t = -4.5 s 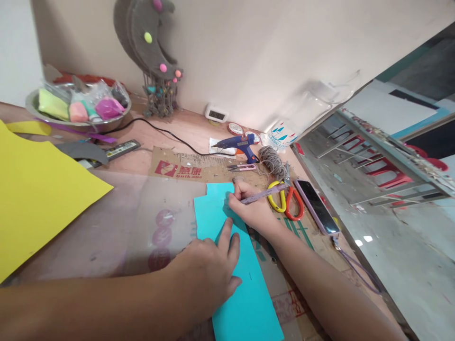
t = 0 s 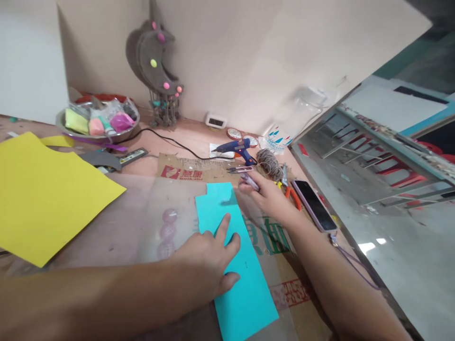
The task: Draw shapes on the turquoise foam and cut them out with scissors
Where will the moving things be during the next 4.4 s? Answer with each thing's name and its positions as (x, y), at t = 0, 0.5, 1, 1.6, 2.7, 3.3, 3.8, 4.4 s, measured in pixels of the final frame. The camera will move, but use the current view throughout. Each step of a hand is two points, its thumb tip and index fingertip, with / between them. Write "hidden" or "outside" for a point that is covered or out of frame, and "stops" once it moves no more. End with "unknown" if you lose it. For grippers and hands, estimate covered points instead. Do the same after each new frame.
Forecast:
purple mechanical pencil: (251, 183) (241, 196) (229, 209) (234, 202) (236, 201) (237, 198) (240, 194) (226, 201)
right hand: (240, 186)/(238, 185) (233, 200)/(236, 198) (233, 209)/(224, 206) (236, 205)/(228, 202) (232, 204)/(231, 203) (236, 202)/(233, 201) (236, 199)/(230, 195) (226, 202)/(222, 201)

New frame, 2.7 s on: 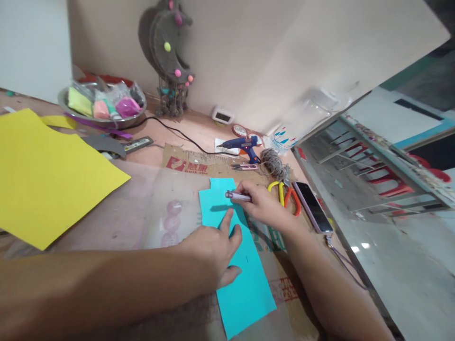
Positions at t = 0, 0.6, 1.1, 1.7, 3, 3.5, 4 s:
purple mechanical pencil: (240, 197) (241, 195) (244, 190) (230, 196) (232, 192) (239, 191) (292, 162)
left hand: (235, 271)/(236, 227) (235, 270)/(236, 226) (235, 272)/(236, 228) (237, 270)/(236, 228) (234, 268)/(235, 227) (234, 268)/(235, 227) (244, 227)/(237, 217)
right hand: (235, 199)/(234, 199) (239, 198)/(236, 197) (239, 195)/(234, 190) (230, 197)/(225, 196) (238, 195)/(233, 191) (237, 195)/(235, 195) (282, 162)/(263, 173)

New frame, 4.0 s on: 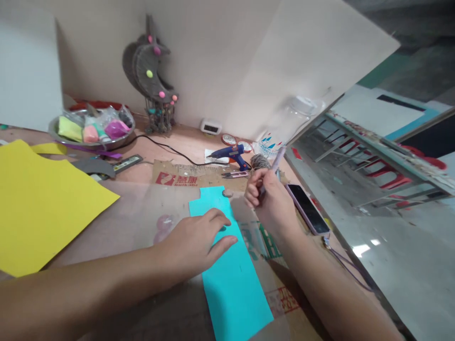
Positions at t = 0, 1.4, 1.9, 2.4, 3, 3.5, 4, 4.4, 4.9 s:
purple mechanical pencil: (272, 169) (255, 215) (257, 214) (242, 190) (257, 197) (253, 194) stops
left hand: (233, 236)/(228, 227) (237, 237)/(234, 241) (235, 242)/(233, 245) (225, 261)/(226, 241) (226, 262)/(228, 235) (226, 261)/(228, 235) stops
right hand: (263, 170)/(248, 181) (275, 173)/(286, 195) (263, 168)/(258, 195) (253, 173)/(228, 186) (233, 184)/(227, 186) (223, 189)/(233, 196) stops

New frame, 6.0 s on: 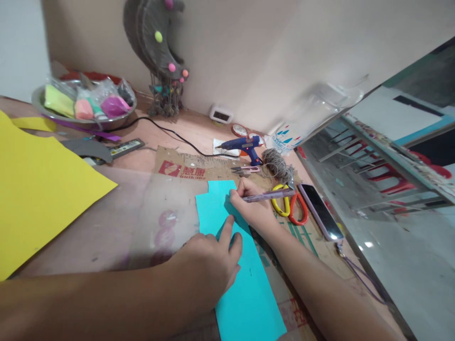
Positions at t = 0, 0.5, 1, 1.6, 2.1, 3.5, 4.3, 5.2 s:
purple mechanical pencil: (266, 196) (263, 194) (261, 195) (263, 193) (264, 195) (270, 193) (268, 193) (286, 190)
left hand: (237, 265)/(236, 236) (237, 262)/(236, 236) (237, 262)/(237, 235) (235, 263)/(237, 235) (237, 265)/(237, 235) (236, 263)/(236, 235) (236, 264)/(237, 235) (229, 277)/(226, 241)
right hand: (233, 191)/(242, 198) (230, 186)/(241, 194) (227, 187)/(237, 194) (230, 190)/(240, 196) (230, 190)/(241, 197) (236, 188)/(246, 196) (235, 191)/(245, 198) (254, 174)/(257, 188)

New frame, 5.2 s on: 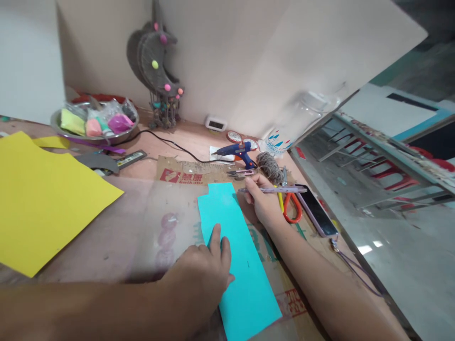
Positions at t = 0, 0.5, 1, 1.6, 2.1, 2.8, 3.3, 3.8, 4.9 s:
purple mechanical pencil: (274, 189) (281, 192) (248, 206) stops
turquoise foam sheet: (236, 259) (239, 254) (240, 250) stops
left hand: (227, 274)/(224, 240) (230, 266)/(227, 235) (231, 268)/(224, 236) (227, 265)/(224, 236) stops
right hand: (246, 177)/(250, 189) (244, 178)/(253, 186) (214, 201)/(227, 207) (219, 199)/(228, 205) stops

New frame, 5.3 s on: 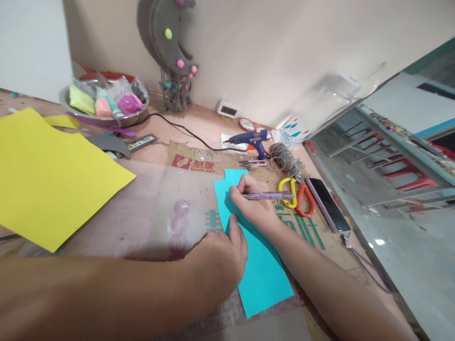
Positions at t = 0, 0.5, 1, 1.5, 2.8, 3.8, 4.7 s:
right hand: (233, 187)/(242, 195) (234, 189)/(244, 197) (228, 189)/(238, 197) (223, 191)/(234, 199) (226, 195)/(238, 201) (232, 190)/(243, 198) (235, 187)/(247, 195)

